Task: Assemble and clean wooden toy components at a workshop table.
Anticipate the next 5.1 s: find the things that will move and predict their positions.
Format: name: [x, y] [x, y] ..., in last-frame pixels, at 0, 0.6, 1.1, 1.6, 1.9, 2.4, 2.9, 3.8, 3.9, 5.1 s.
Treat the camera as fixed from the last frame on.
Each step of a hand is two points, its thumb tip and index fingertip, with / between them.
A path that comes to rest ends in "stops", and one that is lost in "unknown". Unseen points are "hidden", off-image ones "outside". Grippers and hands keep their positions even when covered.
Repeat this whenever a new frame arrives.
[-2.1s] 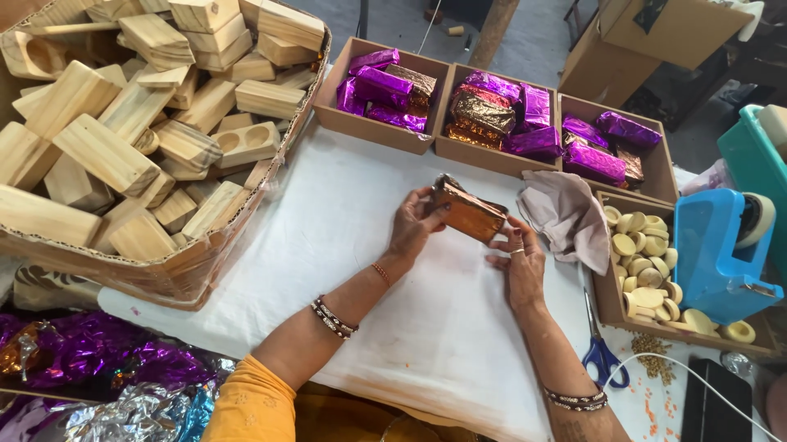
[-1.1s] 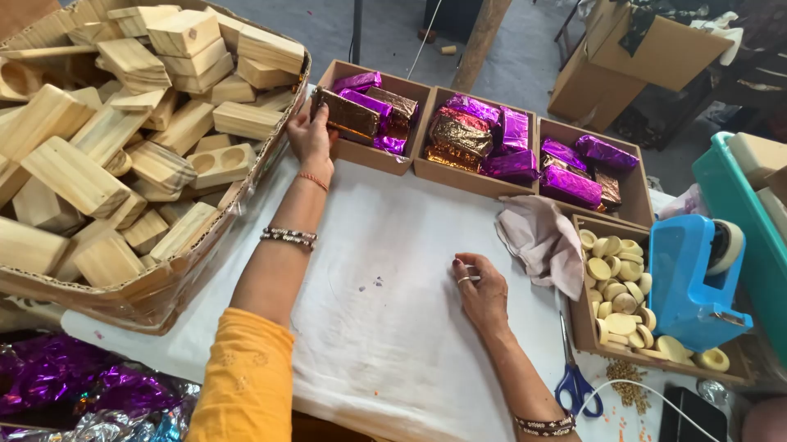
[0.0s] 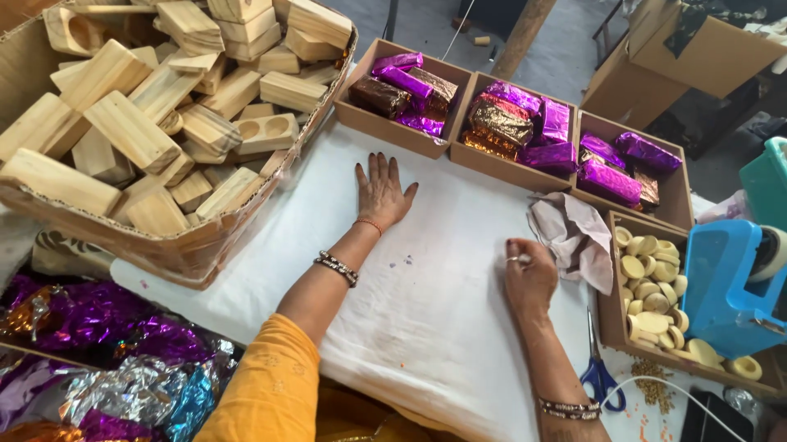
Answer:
pale pink cloth: [573, 237] [517, 231] [447, 276] [483, 256] [479, 256] [482, 260] [479, 257] [484, 261] [485, 258] [477, 248]
plain wooden block: [103, 76] [103, 76] [103, 76] [103, 76] [103, 76] [103, 76] [108, 76] [388, 117] [443, 197] hidden
left hand: [414, 186]/[390, 158] [437, 252]/[439, 212] [450, 285]/[459, 251] [432, 244]/[443, 223] [420, 231]/[429, 209] [206, 90]/[169, 55] [144, 108]/[63, 54] [385, 121]/[379, 94] [447, 192]/[451, 157] [478, 267]/[481, 204]
right hand: [513, 244]/[515, 242] [511, 264]/[507, 249] [443, 289]/[450, 240] [475, 277]/[472, 252] [476, 274]/[479, 249] [478, 275]/[482, 252] [476, 275]/[480, 251] [481, 275]/[483, 254] [483, 274]/[484, 254] [484, 253]/[487, 234]

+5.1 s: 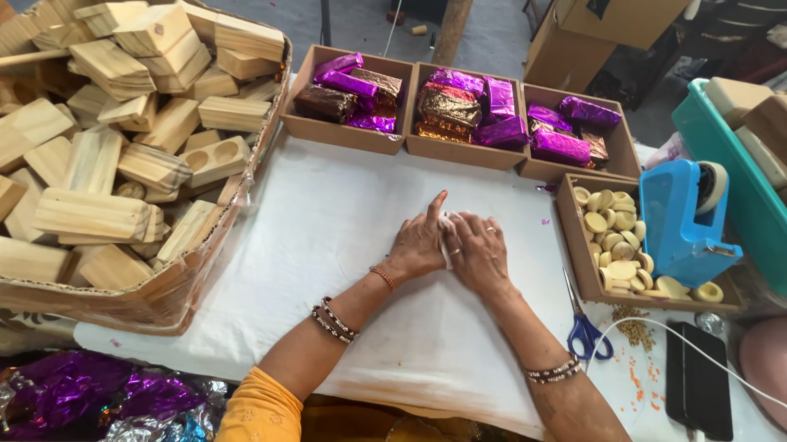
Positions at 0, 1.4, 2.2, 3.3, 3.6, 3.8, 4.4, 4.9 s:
pale pink cloth: [446, 233] [432, 222] [418, 228] [476, 229] [436, 223] [447, 218] [428, 228] [486, 227]
plain wooden block: hidden hidden [470, 230] [455, 233] [472, 226] [446, 235] [479, 228] [463, 227]
left hand: [451, 252]/[442, 190] [436, 247]/[434, 232] [443, 250]/[435, 231] [455, 254]/[443, 231] [449, 254]/[442, 232] [449, 253]/[441, 234] [449, 251]/[439, 234] [456, 241]/[445, 214]
right hand: [453, 237]/[453, 218] [437, 235]/[440, 216] [429, 246]/[427, 219] [482, 211]/[483, 204] [445, 236]/[447, 210] [451, 228]/[449, 209] [438, 243]/[437, 215] [497, 208]/[497, 204]

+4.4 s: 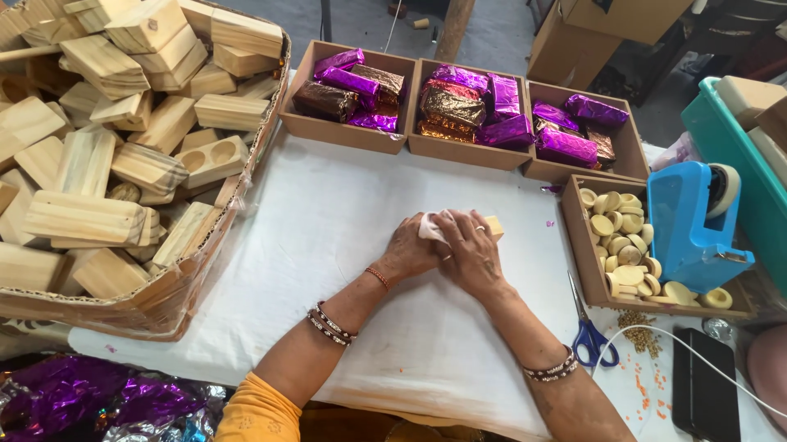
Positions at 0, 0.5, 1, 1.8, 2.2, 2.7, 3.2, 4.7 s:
pale pink cloth: [433, 227] [492, 226] [455, 226] [457, 216] [495, 210] [478, 215] [444, 223] [461, 217]
plain wooden block: [484, 227] [468, 227] [452, 236] [450, 232] [466, 227] [461, 229] hidden [452, 233]
left hand: [454, 251]/[444, 233] [462, 240]/[450, 213] [453, 239]/[442, 223] [457, 255]/[445, 204] [461, 254]/[448, 206] [463, 256]/[449, 206] [452, 229]/[442, 225] [444, 225]/[440, 215]
right hand: [443, 243]/[442, 214] [503, 207]/[503, 203] [460, 225]/[461, 206] [464, 223]/[465, 204] [497, 205]/[500, 193] [482, 212]/[484, 202] [459, 232]/[457, 209] [467, 222]/[468, 202]

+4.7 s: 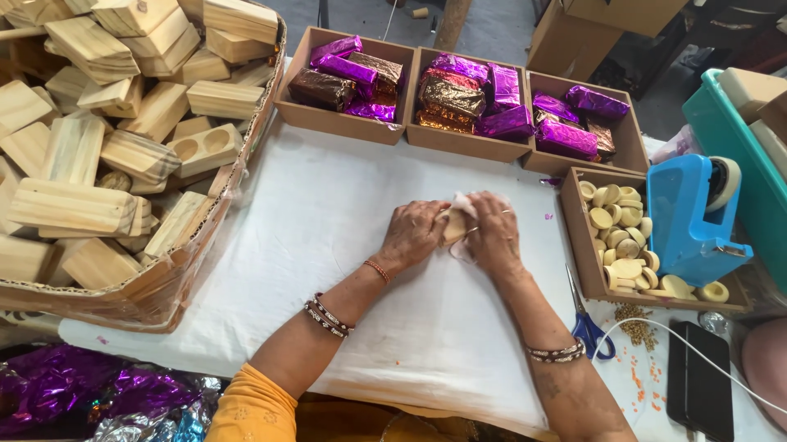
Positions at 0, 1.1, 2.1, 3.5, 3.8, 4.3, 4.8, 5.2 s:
pale pink cloth: [464, 211] [469, 210] [470, 209] [477, 205] [504, 199] [498, 200] [452, 224] [522, 197]
plain wooden block: [455, 227] [455, 236] [458, 228] [459, 226] [471, 224] [470, 221] [492, 213] [479, 219]
left hand: [447, 218]/[443, 209] [453, 225]/[443, 226] [462, 245]/[453, 211] [463, 250]/[451, 202] [462, 251]/[456, 210] [466, 235]/[453, 210] [459, 242]/[448, 218] [457, 243]/[450, 222]
right hand: [469, 216]/[471, 196] [474, 220]/[476, 195] [474, 219]/[472, 198] [479, 217]/[480, 196] [499, 204]/[508, 187] [495, 201]/[498, 197] [453, 235]/[451, 205] [515, 197]/[519, 193]

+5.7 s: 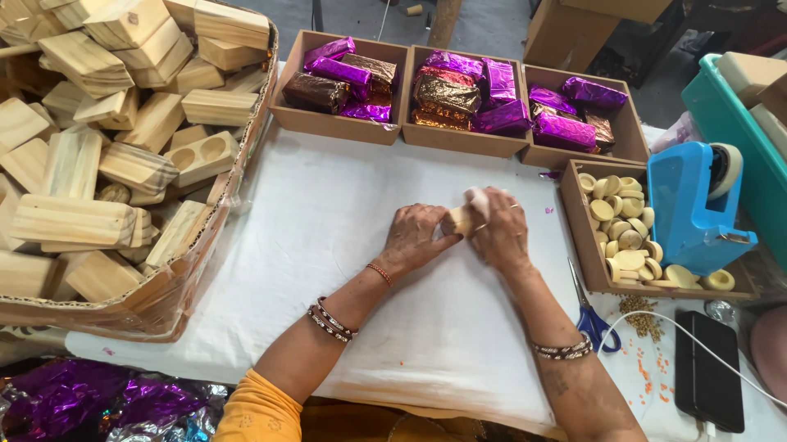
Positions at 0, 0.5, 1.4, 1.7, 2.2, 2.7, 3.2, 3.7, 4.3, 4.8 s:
pale pink cloth: [477, 203] [458, 215] [494, 202] [455, 211] [482, 212] [506, 197] [474, 210] [455, 217] [448, 227] [507, 199]
plain wooden block: [461, 220] [452, 230] [461, 223] [446, 232] [458, 228] [465, 224] [454, 225] [445, 230] [478, 218] [463, 224]
left hand: [459, 240]/[449, 218] [460, 240]/[442, 234] [459, 240]/[445, 202] [454, 248]/[442, 188] [465, 249]/[453, 195] [460, 235]/[454, 204] [459, 249]/[450, 200] [446, 212]/[445, 209] [454, 246]/[447, 220] [459, 234]/[449, 212]
right hand: [474, 212]/[477, 193] [456, 224]/[453, 203] [485, 204]/[490, 186] [454, 220]/[460, 202] [481, 219]/[481, 192] [499, 197]/[503, 192] [470, 214]/[477, 202] [444, 230]/[451, 201] [451, 234]/[455, 203] [497, 200]/[502, 192]

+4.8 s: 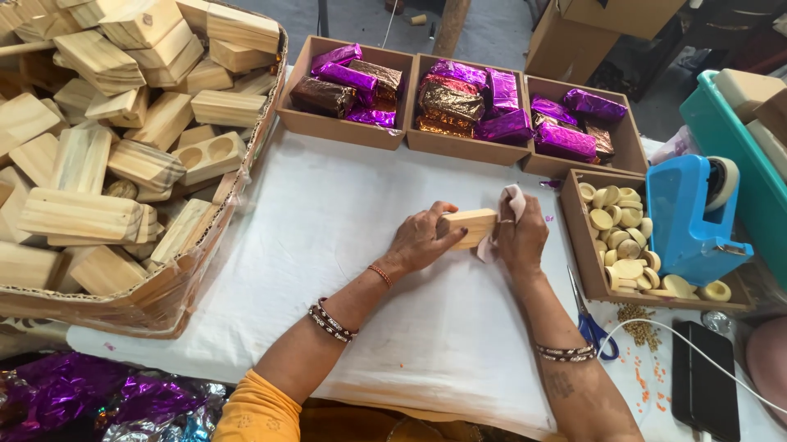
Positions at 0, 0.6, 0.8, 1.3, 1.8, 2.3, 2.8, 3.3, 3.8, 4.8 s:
pale pink cloth: [513, 204] [500, 204] [481, 217] [508, 202] [485, 213] [447, 234] [511, 209] [506, 205] [471, 219] [506, 205]
plain wooden block: [469, 227] [466, 227] [459, 230] [468, 227] [461, 228] [486, 222] [472, 228] [471, 226] [455, 230] [466, 226]
left hand: [464, 237]/[455, 215] [464, 253]/[454, 206] [461, 255]/[451, 205] [464, 251]/[453, 215] [457, 226]/[451, 220] [454, 247]/[446, 222] [460, 252]/[451, 226] [459, 250]/[451, 224] [456, 248]/[449, 229] [463, 257]/[451, 213]
right hand: [503, 204]/[508, 197] [493, 206]/[493, 202] [473, 224]/[479, 201] [497, 206]/[503, 195] [481, 218]/[481, 204] [448, 245]/[446, 211] [500, 212]/[502, 198] [496, 209]/[499, 199] [467, 228]/[467, 205] [495, 208]/[501, 195]

